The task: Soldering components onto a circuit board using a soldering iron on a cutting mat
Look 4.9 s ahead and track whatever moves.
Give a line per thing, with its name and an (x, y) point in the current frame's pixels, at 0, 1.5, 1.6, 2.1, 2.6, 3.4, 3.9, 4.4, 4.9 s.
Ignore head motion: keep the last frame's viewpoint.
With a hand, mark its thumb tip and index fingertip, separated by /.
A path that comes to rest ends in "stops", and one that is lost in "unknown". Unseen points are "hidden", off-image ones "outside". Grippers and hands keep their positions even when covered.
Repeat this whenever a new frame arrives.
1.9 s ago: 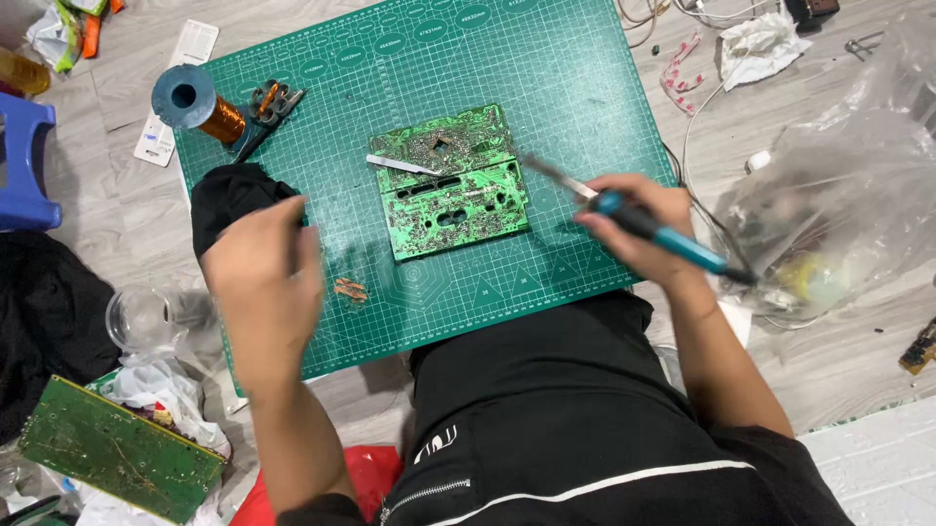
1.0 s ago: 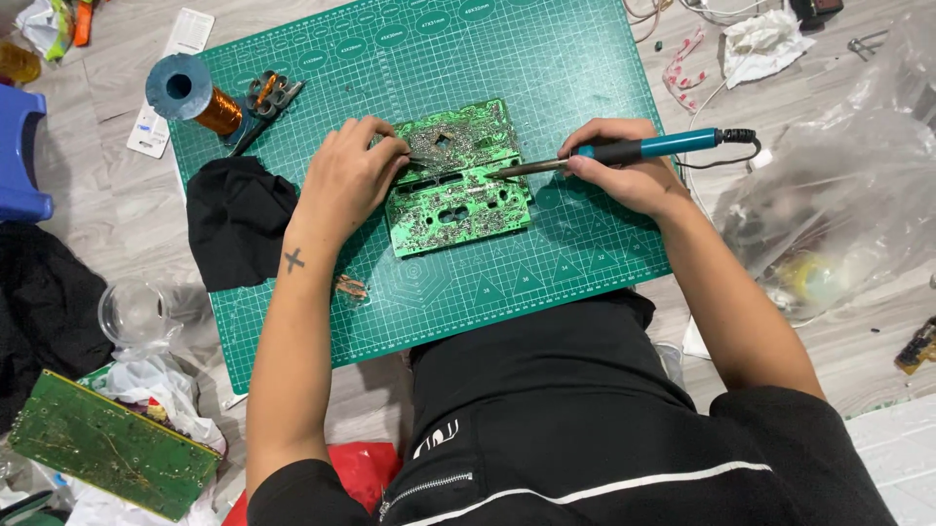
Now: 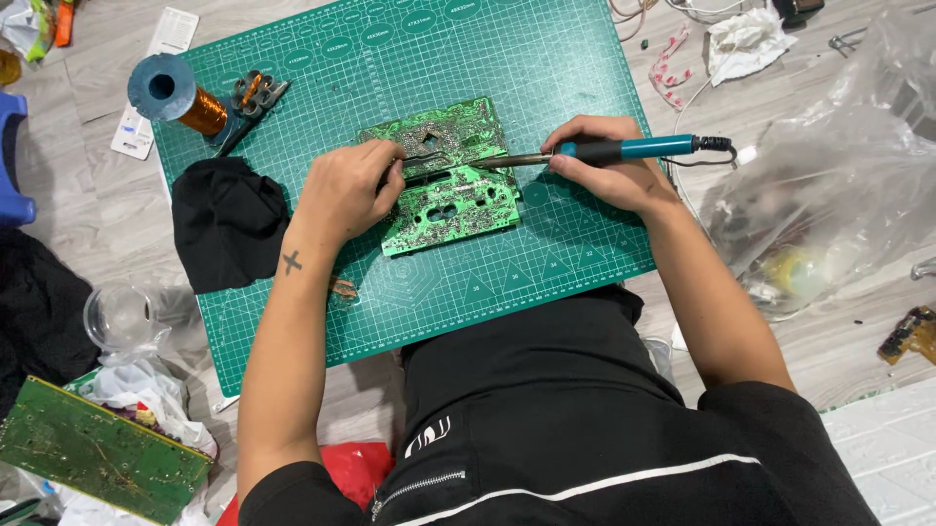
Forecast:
left hand: (399, 162)/(398, 163) (410, 170)/(404, 166) (410, 168)/(405, 163) (411, 169)/(406, 164) (410, 170)/(405, 165) (411, 168)/(411, 159) (409, 165)/(408, 158) (409, 165)/(407, 160) (410, 169)/(411, 150)

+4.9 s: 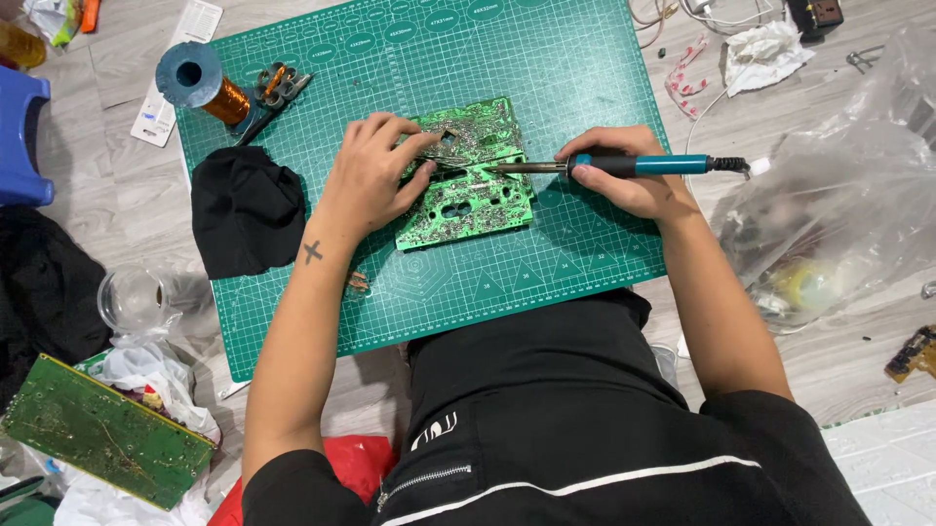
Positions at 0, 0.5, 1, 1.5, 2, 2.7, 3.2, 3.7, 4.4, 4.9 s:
left hand: (428, 163)/(430, 144) (820, 368)/(804, 309) (854, 389)/(821, 360) (780, 370)/(777, 361) (791, 372)/(769, 359) (706, 329)/(689, 327) (412, 156)/(414, 149) (420, 156)/(418, 150) (437, 151)/(434, 139) (443, 164)/(443, 158)
right hand: (570, 166)/(557, 156) (578, 161)/(563, 154) (573, 157)/(557, 155) (573, 154)/(559, 154) (574, 152)/(561, 146) (580, 148)/(567, 142) (575, 153)/(563, 144) stops

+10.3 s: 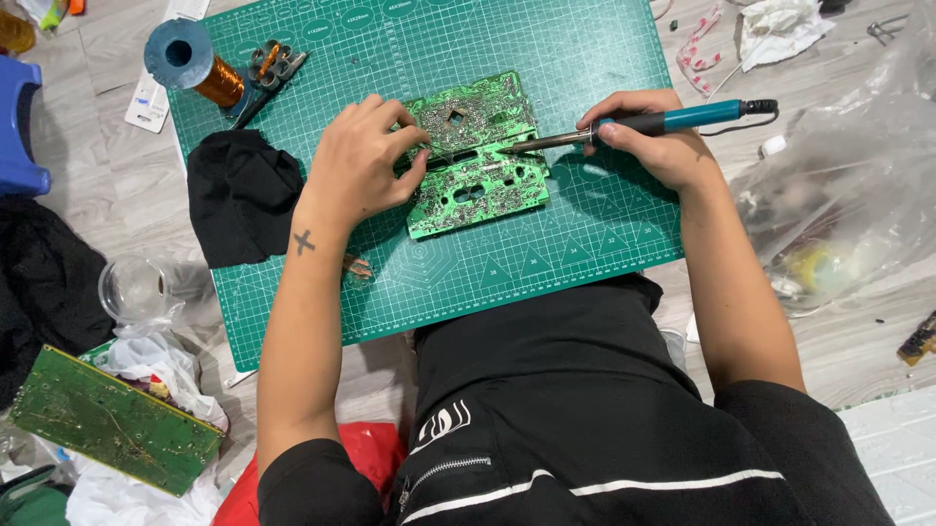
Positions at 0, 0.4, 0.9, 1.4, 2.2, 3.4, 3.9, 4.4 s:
metal tweezers: (426, 148) (426, 153) (427, 167) (430, 165) (432, 154) (439, 160) (443, 154) (445, 149)
left hand: (426, 148)/(420, 141) (423, 147)/(418, 154) (437, 162)/(429, 165) (438, 161)/(428, 166) (434, 154)/(426, 157) (433, 163)/(442, 156) (450, 155)/(455, 151) (451, 153)/(453, 142)

